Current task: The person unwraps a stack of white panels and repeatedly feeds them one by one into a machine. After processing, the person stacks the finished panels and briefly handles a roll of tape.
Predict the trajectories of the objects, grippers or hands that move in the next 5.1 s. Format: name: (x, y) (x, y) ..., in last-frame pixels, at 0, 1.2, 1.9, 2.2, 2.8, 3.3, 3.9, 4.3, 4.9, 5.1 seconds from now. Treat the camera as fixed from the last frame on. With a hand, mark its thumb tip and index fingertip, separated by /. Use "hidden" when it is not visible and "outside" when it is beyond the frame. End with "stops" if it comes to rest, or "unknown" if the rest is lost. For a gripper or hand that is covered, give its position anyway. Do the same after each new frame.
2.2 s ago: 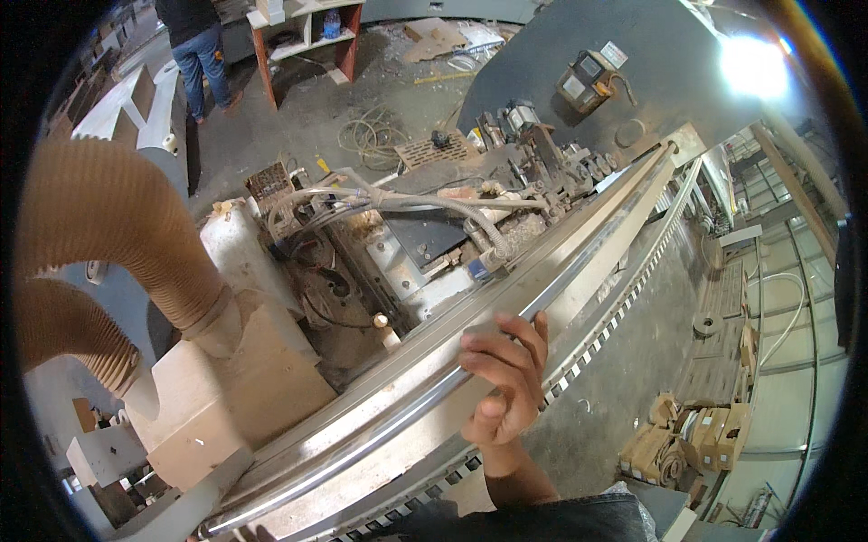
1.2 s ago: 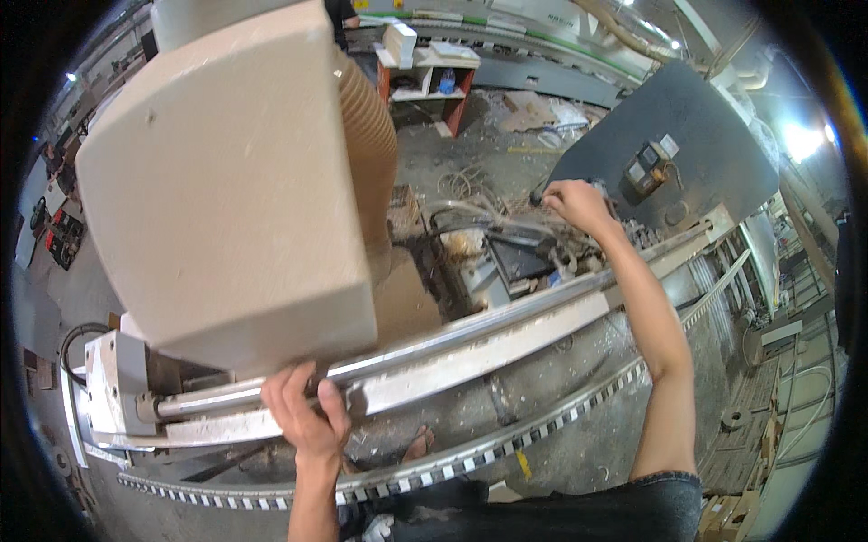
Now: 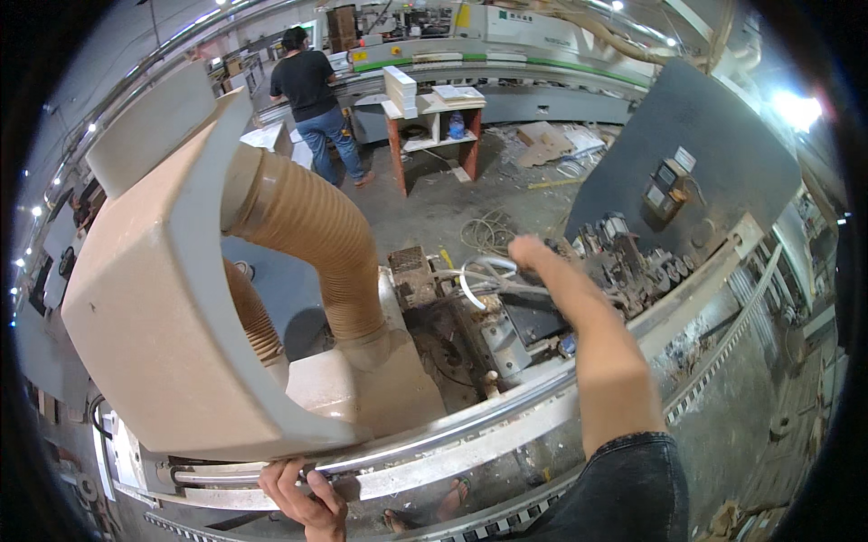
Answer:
curled white edge-banding strip: (475, 267) (724, 336) hidden hidden hidden hidden hidden hidden hidden hidden
left hand: (312, 474)/(299, 464) (294, 477)/(278, 457) outside outside outside (127, 531)/(130, 531) (118, 458)/(122, 463) (98, 390)/(102, 394) (135, 331)/(139, 331) (147, 343)/(152, 344)
right hand: (521, 266)/(520, 258) (736, 415)/(726, 407) outside outside (127, 520)/(124, 512) (103, 491)/(104, 483) (82, 407)/(84, 403) (86, 376)/(91, 372) (99, 372)/(103, 380) (103, 401)/(104, 416)

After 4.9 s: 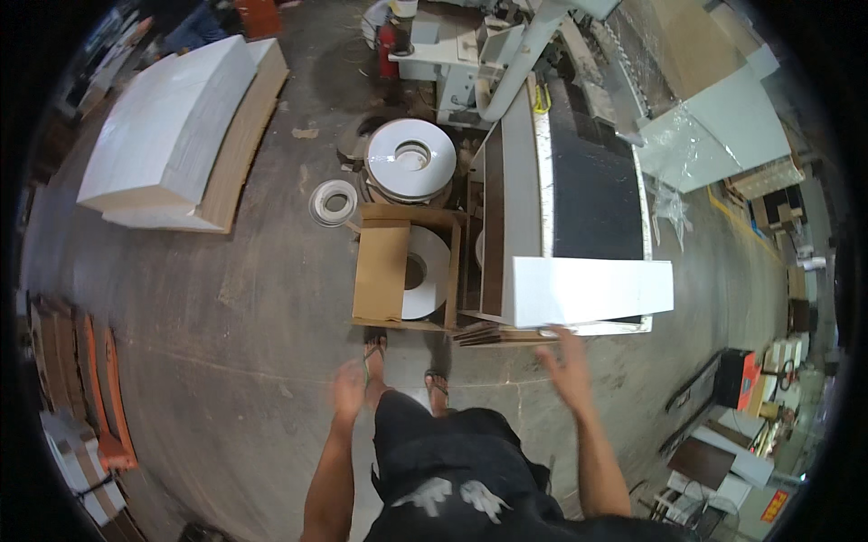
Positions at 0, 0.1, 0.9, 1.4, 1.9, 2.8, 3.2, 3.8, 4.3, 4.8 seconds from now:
large roll of white edge-banding tape: (419, 271) (419, 271) (419, 271) (423, 267) (406, 281) (416, 380) (528, 442) outside outside outside
narrow white panel: (593, 290) (593, 290) hidden hidden (593, 312) (581, 317) (649, 478) outside outside outside
left hand: (356, 375)/(354, 364) (380, 327)/(379, 320) (426, 317)/(433, 296) (418, 328)/(430, 291) (410, 319)/(416, 277) (454, 447)/(402, 337) outside/(566, 400) outside outside outside
right hand: (541, 351)/(554, 329) (591, 321)/(615, 314) (613, 286)/(636, 290) (613, 279)/(630, 284) (589, 281)/(612, 273) (596, 366)/(584, 305) (581, 512)/(691, 489) outside outside outside

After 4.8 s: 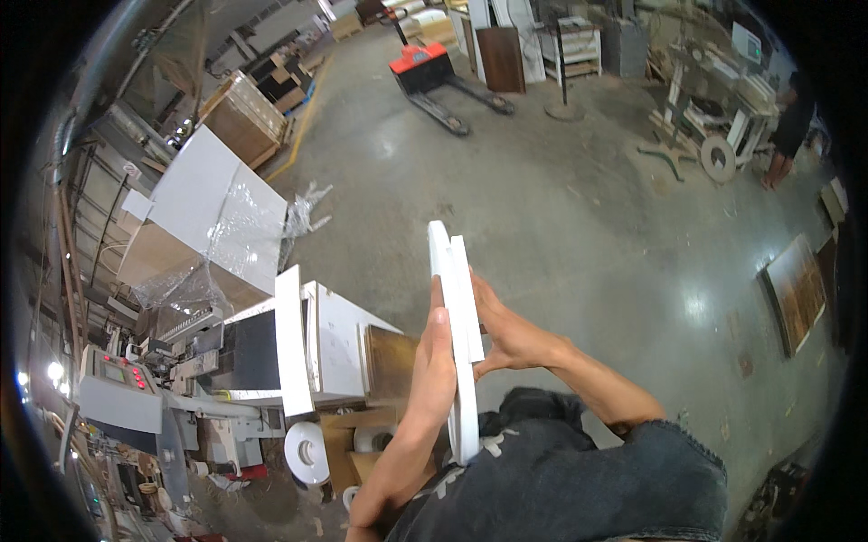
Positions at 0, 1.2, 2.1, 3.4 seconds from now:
large roll of white edge-banding tape: (453, 339) (407, 388) (413, 371) (331, 510)
narrow white panel: (467, 299) (431, 405) (442, 365) (334, 391)
left hand: (437, 307)/(446, 284) (412, 426)/(370, 360) (442, 413)/(364, 335) outside/(315, 518)
right hand: (469, 386)/(461, 268) (460, 444)/(386, 376) (457, 418)/(394, 345) (376, 393)/(304, 392)

